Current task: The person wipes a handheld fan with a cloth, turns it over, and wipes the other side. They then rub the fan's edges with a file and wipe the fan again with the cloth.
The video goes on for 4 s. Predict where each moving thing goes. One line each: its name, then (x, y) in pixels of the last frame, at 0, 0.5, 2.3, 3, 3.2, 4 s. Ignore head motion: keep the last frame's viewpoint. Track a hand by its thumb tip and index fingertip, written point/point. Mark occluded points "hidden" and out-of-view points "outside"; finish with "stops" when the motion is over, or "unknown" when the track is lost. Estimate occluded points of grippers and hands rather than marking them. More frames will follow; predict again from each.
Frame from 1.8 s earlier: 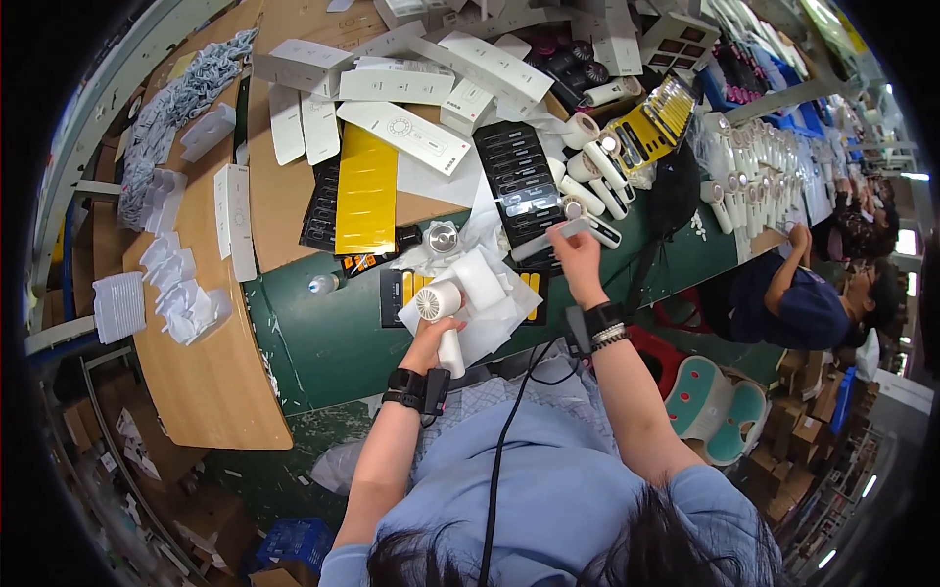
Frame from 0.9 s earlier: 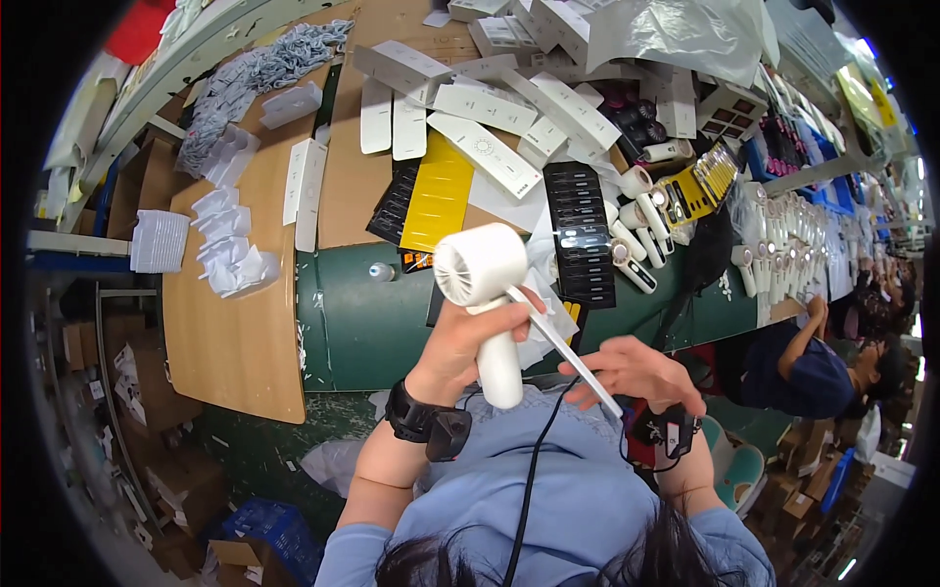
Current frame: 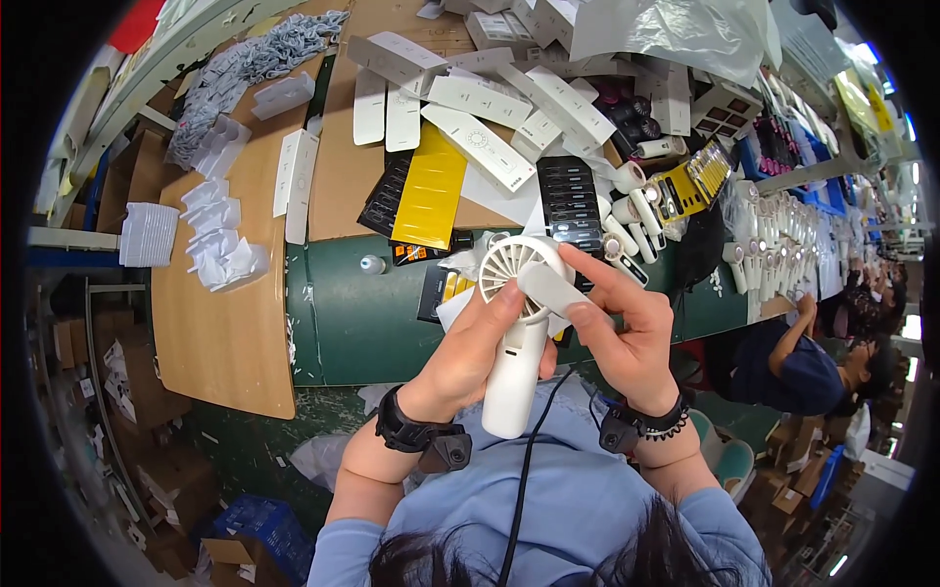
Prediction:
gray and white nail file: (570, 304) (569, 295) (544, 252) (564, 240) (559, 256) (537, 274)
left hand: (509, 279)/(552, 279) (514, 274)/(544, 271) (495, 259)/(546, 275) (480, 262)/(541, 274) (474, 263)/(537, 272) (493, 274)/(548, 293)
right hand: (568, 310)/(569, 253) (569, 290)/(562, 240) (550, 256)/(534, 212) (567, 229)/(543, 191) (571, 250)/(545, 210) (552, 284)/(532, 240)

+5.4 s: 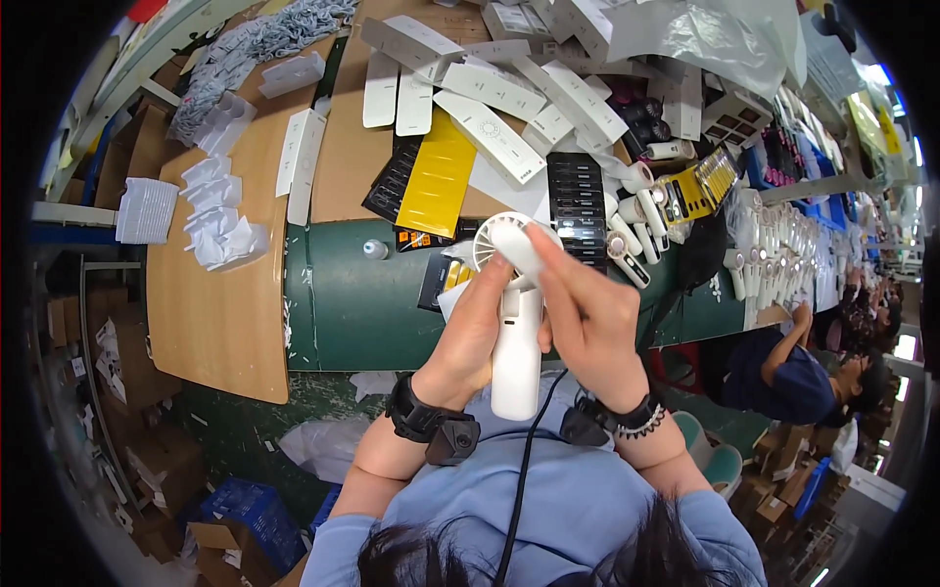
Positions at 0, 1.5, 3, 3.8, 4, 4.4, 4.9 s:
gray and white nail file: (540, 274) (620, 270) (532, 243) (527, 265) (514, 223) (528, 254) (510, 226)
left hand: (496, 242)/(553, 264) (484, 250)/(557, 261) (498, 250)/(533, 237) (482, 251)/(532, 239) (482, 247)/(535, 239) (475, 241)/(537, 246) (478, 244)/(531, 238)
right hand: (554, 256)/(536, 212) (656, 255)/(586, 197) (562, 290)/(551, 252) (552, 303)/(539, 261) (552, 287)/(539, 247) (550, 291)/(536, 252) (546, 280)/(532, 239)

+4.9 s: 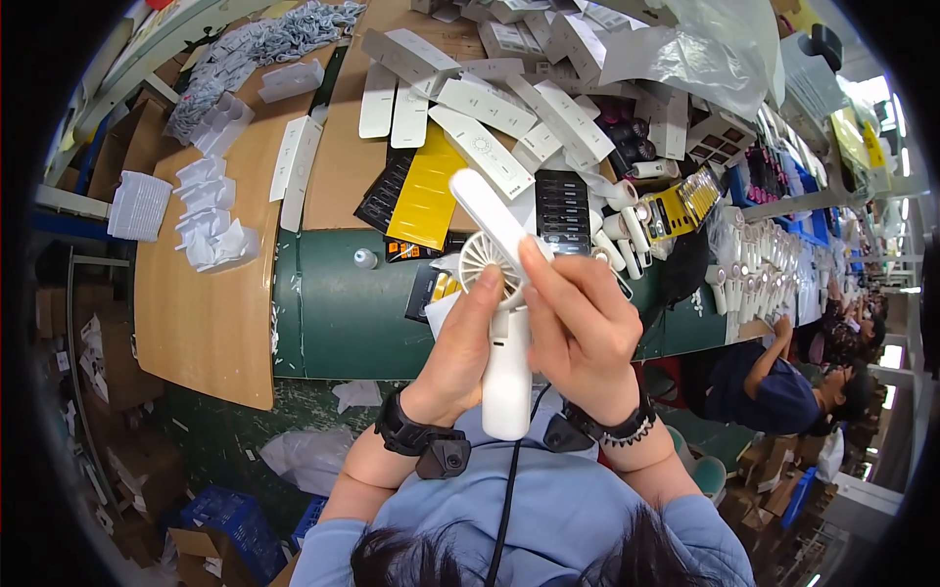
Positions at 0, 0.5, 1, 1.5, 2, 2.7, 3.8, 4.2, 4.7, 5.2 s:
white handheld fan: (507, 327) (508, 319) (508, 318) (515, 325) (511, 325) (515, 313) (476, 282) (446, 271) (452, 275) (442, 276)
gray and white nail file: (508, 239) (505, 233) (515, 236) (601, 229) (597, 246) (615, 223) (610, 222) (607, 282) (608, 295) (595, 291)
left hand: (477, 256)/(524, 253) (479, 255)/(522, 255) (479, 248)/(522, 251) (481, 257)/(557, 268) (479, 261)/(552, 268) (501, 267)/(542, 261) (524, 305)/(500, 240) (499, 279)/(468, 229) (498, 275)/(476, 231) (483, 275)/(461, 233)
right hand: (540, 291)/(530, 252) (539, 276)/(527, 234) (539, 281)/(529, 241) (631, 243)/(603, 183) (639, 260)/(584, 204) (649, 230)/(604, 184) (632, 223)/(604, 177) (602, 281)/(585, 265) (616, 286)/(578, 268) (606, 280)/(571, 256)

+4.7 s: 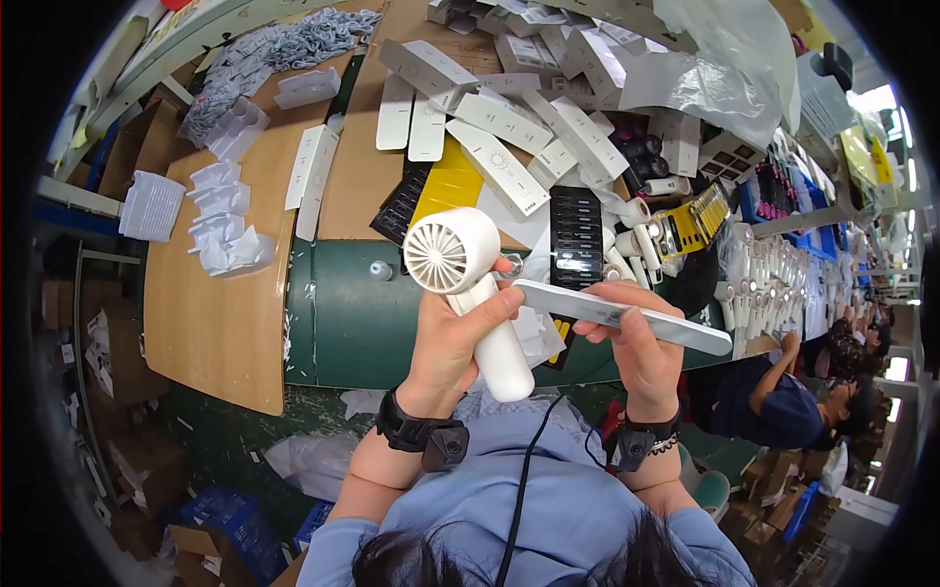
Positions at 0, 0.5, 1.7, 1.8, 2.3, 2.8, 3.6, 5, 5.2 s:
white handheld fan: (472, 295) (462, 295) (532, 331) (532, 333) (531, 327) (539, 330) (536, 315) (527, 315) (532, 321)
gray and white nail file: (621, 317) (609, 313) (560, 232) (545, 231) (548, 223) (542, 209) (543, 221) (546, 200) (548, 225)
left hand: (516, 297)/(495, 252) (502, 296)/(481, 254) (492, 269)/(560, 280) (493, 269)/(557, 277) (503, 266)/(552, 263) (507, 268)/(546, 258) (509, 265)/(536, 252) (508, 257)/(547, 250) (502, 259)/(541, 251)
right hand: (629, 310)/(593, 291) (620, 303)/(587, 279) (579, 318)/(587, 267) (578, 319)/(578, 268) (577, 309)/(574, 261) (583, 299)/(578, 250) (574, 288)/(570, 243) (572, 283)/(579, 234) (568, 295)/(580, 243)

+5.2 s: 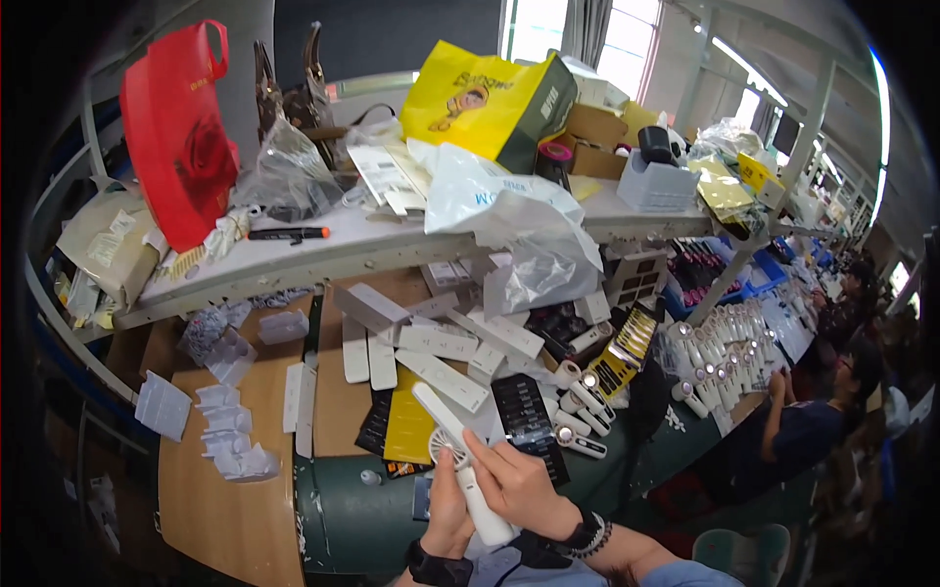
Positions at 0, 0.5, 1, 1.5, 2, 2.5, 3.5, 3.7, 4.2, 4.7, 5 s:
gray and white nail file: (448, 421) (448, 408) (441, 413) (448, 428) (470, 411) (427, 416) (438, 432) (431, 416) (426, 408) (440, 425) (435, 426)
left hand: (438, 449)/(466, 437) (441, 450)/(468, 435) (444, 450)/(471, 437) (442, 446)/(469, 435) (421, 446)/(484, 453) (419, 453)/(474, 451) (429, 446)/(467, 437) (428, 444)/(466, 436) (426, 445)/(462, 438) (439, 451)/(470, 440) (433, 446)/(463, 435)
right hand: (478, 459)/(469, 426) (481, 458)/(469, 426) (485, 460)/(468, 427) (486, 456)/(466, 430) (501, 440)/(480, 408) (478, 461)/(457, 428) (475, 460)/(451, 432) (473, 458)/(451, 429) (479, 456)/(457, 425) (484, 459)/(463, 432) (481, 463)/(460, 435)

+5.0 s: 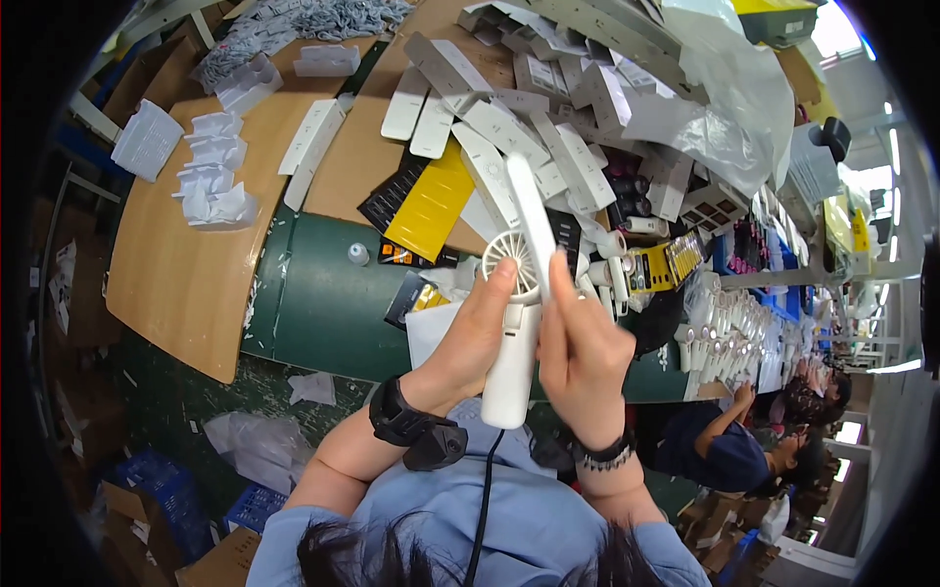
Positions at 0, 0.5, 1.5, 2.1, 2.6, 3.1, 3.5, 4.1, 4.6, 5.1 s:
white handheld fan: (515, 320) (518, 329) (522, 327) (439, 317) (398, 321) (440, 321) (502, 332) (554, 329) (543, 325) (547, 309)
gray and white nail file: (536, 227) (544, 236) (655, 237) (495, 294) (443, 313) hidden hidden hidden hidden hidden
folded white cloth: hidden hidden hidden (492, 320) (483, 317) (500, 313) (535, 325) (599, 312) (590, 277) (637, 299)
left hand: (502, 252)/(537, 254) (510, 260)/(547, 267) (509, 253)/(567, 291) (411, 257)/(468, 272) (374, 274)/(418, 281) (417, 266)/(467, 279) (482, 275)/(511, 279) (556, 299)/(558, 287) (533, 262)/(571, 293) (548, 259)/(548, 261)
right hand: (560, 305)/(562, 257) (563, 296)/(566, 244) (667, 267)/(643, 222) (520, 356)/(516, 330) (465, 335)/(475, 310) (513, 328)/(530, 307) (521, 348)/(536, 299) (631, 279)/(605, 239) (583, 280)/(591, 255) (639, 287)/(632, 267)

